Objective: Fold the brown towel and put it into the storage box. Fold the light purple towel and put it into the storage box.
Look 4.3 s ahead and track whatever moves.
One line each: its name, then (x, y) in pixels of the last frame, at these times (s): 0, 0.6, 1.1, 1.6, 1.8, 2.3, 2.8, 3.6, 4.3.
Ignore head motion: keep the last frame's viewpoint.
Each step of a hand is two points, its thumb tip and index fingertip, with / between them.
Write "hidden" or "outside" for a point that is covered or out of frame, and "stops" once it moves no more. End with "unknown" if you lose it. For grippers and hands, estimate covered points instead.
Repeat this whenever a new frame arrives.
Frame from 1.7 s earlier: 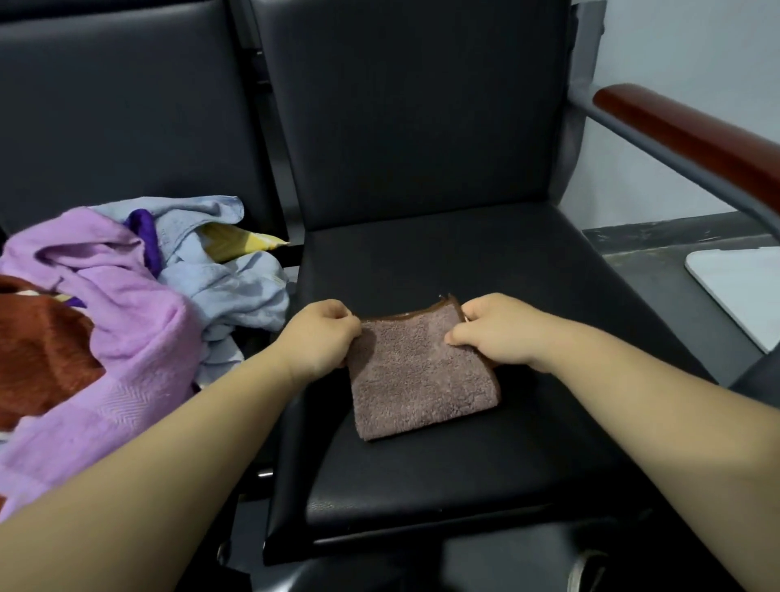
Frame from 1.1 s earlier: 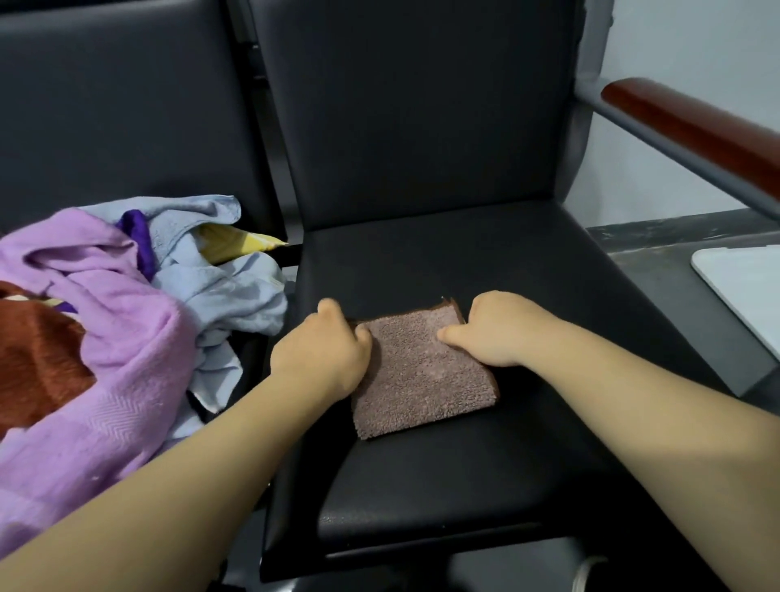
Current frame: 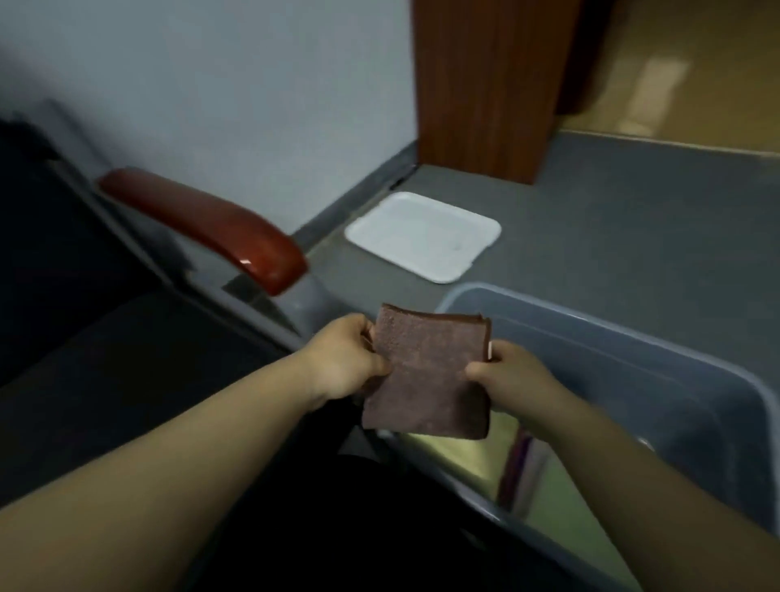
small brown towel: (428, 372) (454, 429) hidden hidden hidden hidden hidden hidden hidden
left hand: (389, 370)/(385, 351) (342, 374)/(339, 350) outside unknown
right hand: (468, 378)/(461, 374) (408, 378)/(418, 369) outside outside outside unknown

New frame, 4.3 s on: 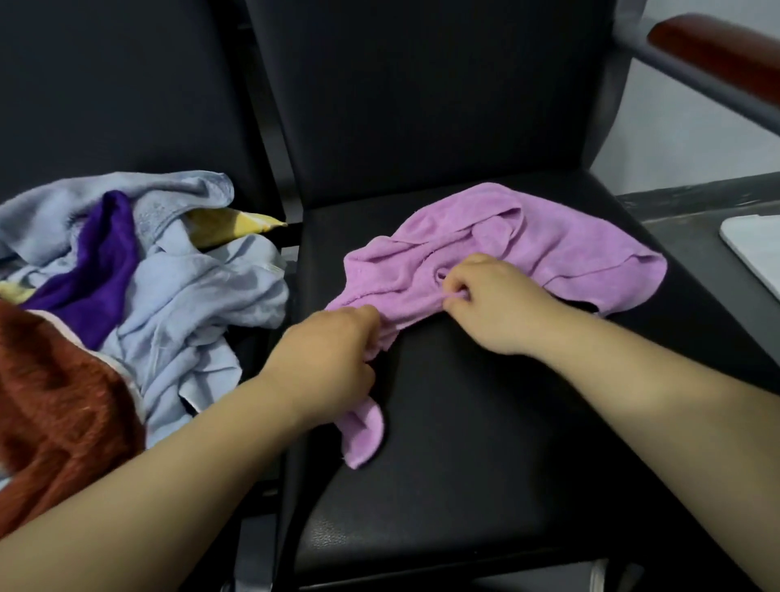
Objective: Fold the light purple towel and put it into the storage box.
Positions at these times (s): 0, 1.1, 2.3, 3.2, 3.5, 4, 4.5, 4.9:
light purple towel: (469, 250) (409, 270) (440, 265) (403, 284) (405, 303) (421, 283) (432, 260) (429, 271)
left hand: (356, 362)/(367, 345) (310, 263)/(306, 282) (339, 296)/(347, 274) (339, 312)/(328, 308) (349, 350)/(348, 318) (345, 326)/(349, 318) (336, 303)/(322, 314) (340, 329)/(324, 311)
right hand: (451, 290)/(455, 301) (491, 199)/(470, 206) (431, 296)/(440, 289) (439, 271)/(426, 252) (467, 274)/(464, 299) (455, 248)/(441, 251) (457, 249)/(456, 254) (482, 219)/(466, 204)

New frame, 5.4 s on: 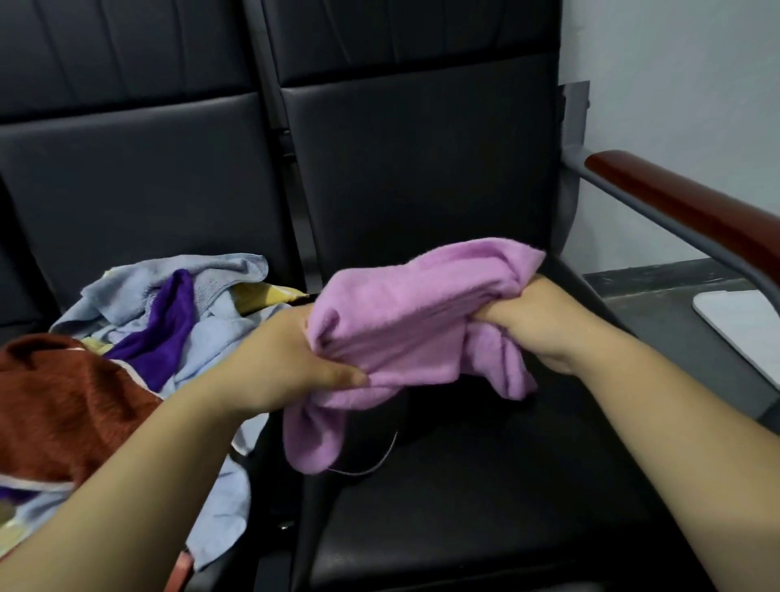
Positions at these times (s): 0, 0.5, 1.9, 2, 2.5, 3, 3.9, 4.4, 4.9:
light purple towel: (414, 327) (408, 315) (425, 364) (424, 406) (419, 418) (423, 423) (430, 411) (428, 406) (443, 392)
left hand: (357, 377)/(355, 349) (350, 303)/(352, 265) (352, 386)/(331, 389) (344, 415)/(326, 409) (316, 362)/(307, 353) (327, 354)/(317, 338) (329, 324)/(339, 323) (338, 330)/(340, 324) (432, 374)/(414, 346)
right hand: (464, 316)/(459, 311) (462, 317)/(445, 283) (494, 385)/(522, 394) (515, 422)/(523, 420) (494, 313)/(493, 314) (484, 320)/(502, 326) (505, 284)/(507, 295) (505, 281)/(509, 287) (510, 416)/(529, 413)

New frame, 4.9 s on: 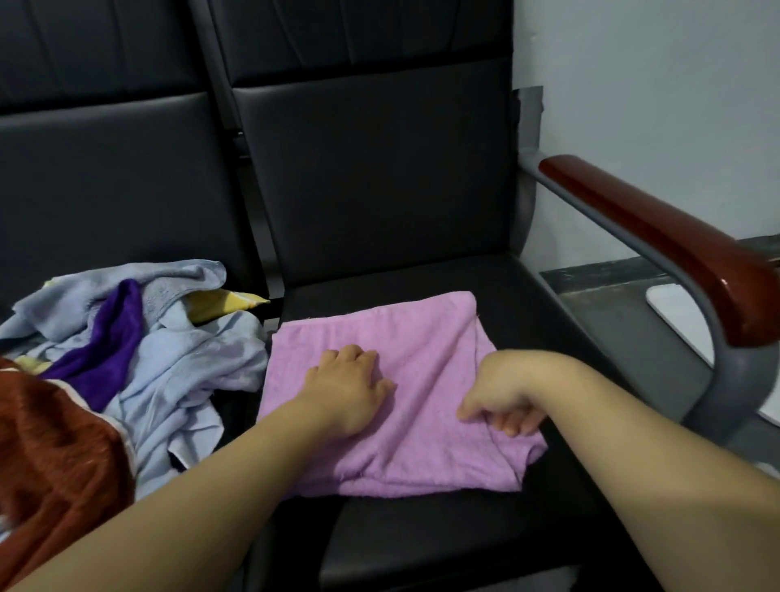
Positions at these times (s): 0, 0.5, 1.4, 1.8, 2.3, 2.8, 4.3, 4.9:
light purple towel: (402, 397) (411, 400) (409, 421) (397, 396) (385, 194) (407, 398) (393, 375) (378, 364)
left hand: (391, 379)/(375, 351) (402, 387)/(373, 346) (336, 320)/(335, 306) (311, 299)/(309, 293) (253, 150)/(239, 143) (307, 461)/(295, 449) (370, 367)/(346, 347) (363, 456)/(381, 420)
right hand: (464, 419)/(483, 415) (488, 366)/(486, 373) (458, 313)/(443, 302) (448, 282)/(448, 287) (529, 119)/(521, 108) (497, 421)/(527, 415) (458, 383)/(463, 392) (412, 433)/(411, 412)

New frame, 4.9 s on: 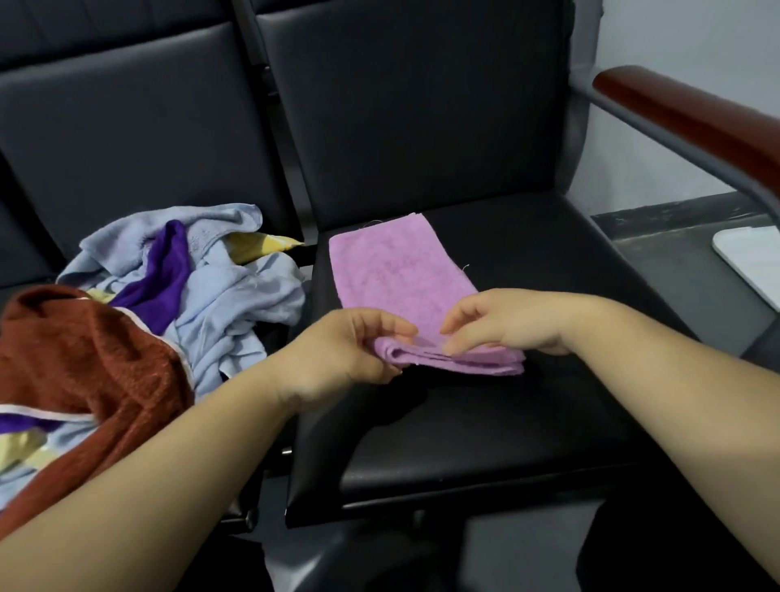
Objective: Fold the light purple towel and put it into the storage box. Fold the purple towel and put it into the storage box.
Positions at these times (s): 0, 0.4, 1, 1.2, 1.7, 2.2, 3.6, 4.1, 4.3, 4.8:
light purple towel: (408, 293) (405, 305) (419, 347) (423, 353) (410, 334) outside hidden hidden hidden hidden
left hand: (393, 377)/(411, 345) (352, 340)/(340, 338) (345, 291)/(338, 294) (330, 276)/(324, 293) (364, 312)/(375, 304) (772, 293)/(761, 272) (301, 304)/(297, 284) (68, 315)/(59, 284) (80, 332)/(76, 301) (98, 304)/(81, 289)
right hand: (441, 358)/(441, 342) (461, 336)/(462, 335) (454, 291)/(459, 303) (463, 287)/(484, 303) (452, 293)/(448, 292) outside (389, 291)/(387, 272) (152, 306)/(156, 296) (130, 305)/(133, 288) (111, 202)/(121, 207)

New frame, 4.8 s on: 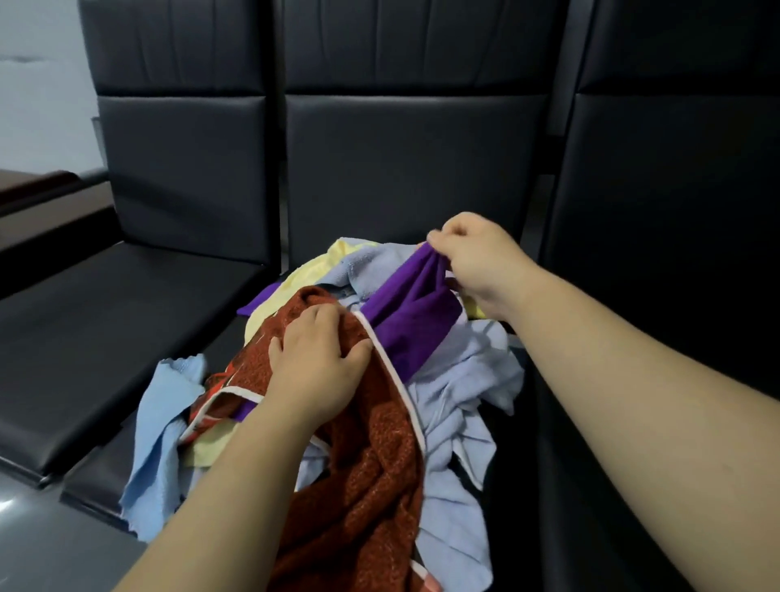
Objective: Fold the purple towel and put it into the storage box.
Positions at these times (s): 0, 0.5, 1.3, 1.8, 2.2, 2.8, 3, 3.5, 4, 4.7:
dark purple towel: (412, 311) (439, 333) (690, 422) (694, 489) (671, 460) (637, 455) (638, 453) (629, 417) (725, 396) (694, 487)
left hand: (369, 335)/(351, 312) (357, 338)/(345, 343) (641, 396)/(628, 383) (716, 560)/(695, 531) (719, 534)/(681, 521) (587, 399)/(587, 408) (566, 389)/(580, 403) (555, 352)/(571, 353) (594, 364)/(592, 386) (544, 394)/(556, 405)
right hand: (420, 244)/(432, 253) (424, 320)/(434, 321) (740, 363)/(710, 371) outside/(746, 552) (768, 483)/(777, 500) outside outside outside outside outside

